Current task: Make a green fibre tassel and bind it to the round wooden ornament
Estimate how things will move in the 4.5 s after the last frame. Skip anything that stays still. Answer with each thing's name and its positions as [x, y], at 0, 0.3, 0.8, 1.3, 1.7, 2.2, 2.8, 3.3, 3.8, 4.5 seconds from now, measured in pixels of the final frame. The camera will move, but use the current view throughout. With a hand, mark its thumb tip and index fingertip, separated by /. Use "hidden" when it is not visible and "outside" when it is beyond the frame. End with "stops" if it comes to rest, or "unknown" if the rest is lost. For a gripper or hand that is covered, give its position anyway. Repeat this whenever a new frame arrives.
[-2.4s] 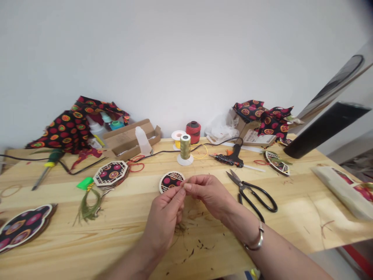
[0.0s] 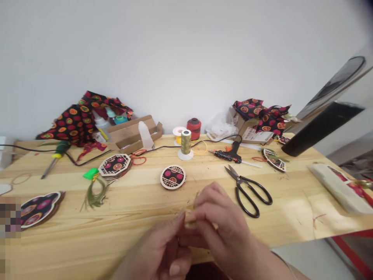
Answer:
green fibre tassel bundle: [190, 219] [186, 231] [180, 233] [179, 228] [179, 226] [180, 227] [176, 245] [171, 244] [171, 244] [176, 244]
black-handled scissors: [247, 189] [247, 189] [247, 189] [247, 189] [247, 189] [247, 189] [245, 189] [245, 200] [219, 239] [218, 233]
left hand: [191, 216]/[197, 229] [194, 218]/[192, 237] [187, 208]/[189, 216] [183, 206]/[186, 214] [185, 209]/[188, 213] [185, 208]/[188, 212] [178, 207]/[180, 214] [173, 206]/[177, 211] [174, 211]/[179, 219] [183, 215]/[185, 228]
right hand: [195, 215]/[190, 227] [182, 258]/[181, 266] outside outside outside outside [249, 193]/[249, 185] [241, 211]/[237, 201] [214, 266]/[218, 261] [212, 249]/[209, 251]

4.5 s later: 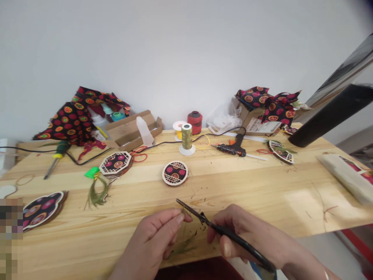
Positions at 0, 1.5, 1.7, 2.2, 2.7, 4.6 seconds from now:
green fibre tassel bundle: [180, 243] [159, 242] [163, 245] [166, 249] [170, 262] [132, 253]
black-handled scissors: [224, 232] [262, 191] stops
left hand: [186, 212]/[188, 225] [160, 200]/[166, 201] [165, 200]/[172, 203] [172, 203]/[178, 206] [170, 215]/[177, 217] [140, 193]/[151, 196]
right hand: [218, 250]/[215, 248] [263, 195]/[265, 197] [264, 193]/[265, 197] [218, 197]/[211, 194] [208, 191]/[207, 199] unknown

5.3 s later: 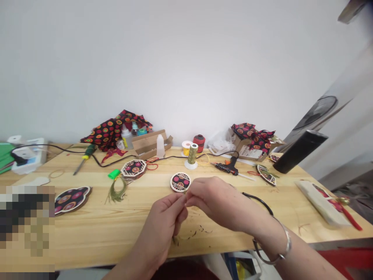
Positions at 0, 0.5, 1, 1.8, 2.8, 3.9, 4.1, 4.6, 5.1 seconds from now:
green fibre tassel bundle: [177, 232] [180, 214] [181, 205] [179, 199] [180, 202] [182, 205] stops
short thin binding thread: hidden [193, 187] [190, 173] [190, 181] [190, 184] [192, 176] [193, 172] [194, 175] [194, 177]
left hand: [188, 193]/[190, 209] [183, 181]/[184, 187] [188, 175]/[189, 183] [186, 173]/[189, 178] [189, 175]/[191, 180] [192, 179]/[193, 189] [192, 179]/[192, 187] [193, 179]/[193, 188] [193, 183]/[196, 189]
right hand: [194, 198]/[191, 207] [201, 184]/[200, 199] [191, 176]/[190, 181] [190, 187]/[192, 189] [189, 191]/[190, 191] [191, 178]/[192, 181] [195, 169]/[192, 178] [194, 179]/[188, 176] [192, 178]/[194, 183]

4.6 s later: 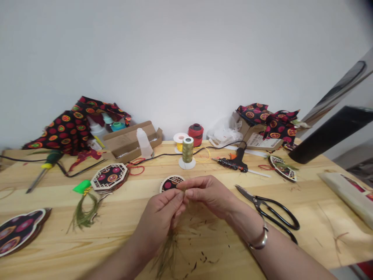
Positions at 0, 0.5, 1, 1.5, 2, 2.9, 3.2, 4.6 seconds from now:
green fibre tassel bundle: [171, 237] [171, 240] [172, 239] [172, 236] [167, 227] [169, 218] [177, 215] [172, 188]
black-handled scissors: [267, 209] [267, 209] [267, 209] [267, 209] [251, 200] [269, 203] stops
short thin binding thread: [185, 192] [185, 195] [185, 190] [187, 191] [187, 212] hidden hidden hidden
left hand: [187, 192]/[188, 204] [187, 197]/[192, 205] [185, 190]/[190, 200] [188, 193]/[191, 203] [181, 189]/[184, 198] [175, 186]/[179, 175] unknown
right hand: [186, 195]/[178, 188] [184, 193]/[188, 198] [185, 187]/[190, 193] [185, 186]/[190, 193] [248, 199]/[242, 195] [174, 190]/[161, 182] [170, 200]/[166, 200] [188, 180]/[191, 190]

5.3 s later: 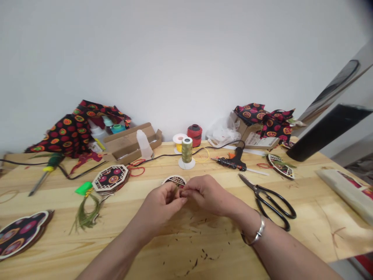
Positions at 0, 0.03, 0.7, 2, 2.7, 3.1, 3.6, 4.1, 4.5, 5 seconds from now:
black-handled scissors: [266, 199] [266, 199] [266, 199] [266, 199] [267, 200] [239, 222] [213, 209] [215, 207] stops
left hand: [186, 197]/[177, 201] [186, 197]/[178, 200] [185, 193]/[189, 195] [186, 191]/[187, 193] [185, 190]/[184, 193] [182, 185]/[181, 190] [182, 187]/[183, 191] [185, 189]/[185, 193] stops
right hand: [186, 192]/[186, 201] [186, 192]/[187, 201] [187, 189]/[189, 197] [205, 167]/[201, 168] [276, 208]/[268, 197] [237, 236]/[226, 223] [212, 198]/[203, 225] [210, 203]/[207, 221] [211, 202]/[208, 218] [209, 203]/[208, 217]

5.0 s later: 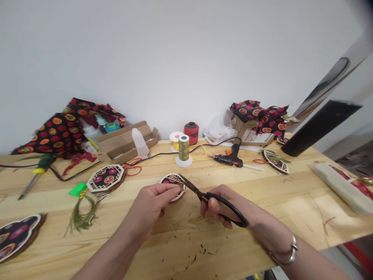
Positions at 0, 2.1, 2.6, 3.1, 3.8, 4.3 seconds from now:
green fibre tassel bundle: [181, 187] [173, 182] [173, 181] [173, 178] [171, 175] [168, 173]
black-handled scissors: [212, 201] [271, 193] stops
left hand: [183, 187]/[182, 190] [175, 181]/[177, 186] [175, 181]/[177, 185] [174, 179]/[177, 184] [172, 177]/[175, 180] [169, 175]/[172, 177]

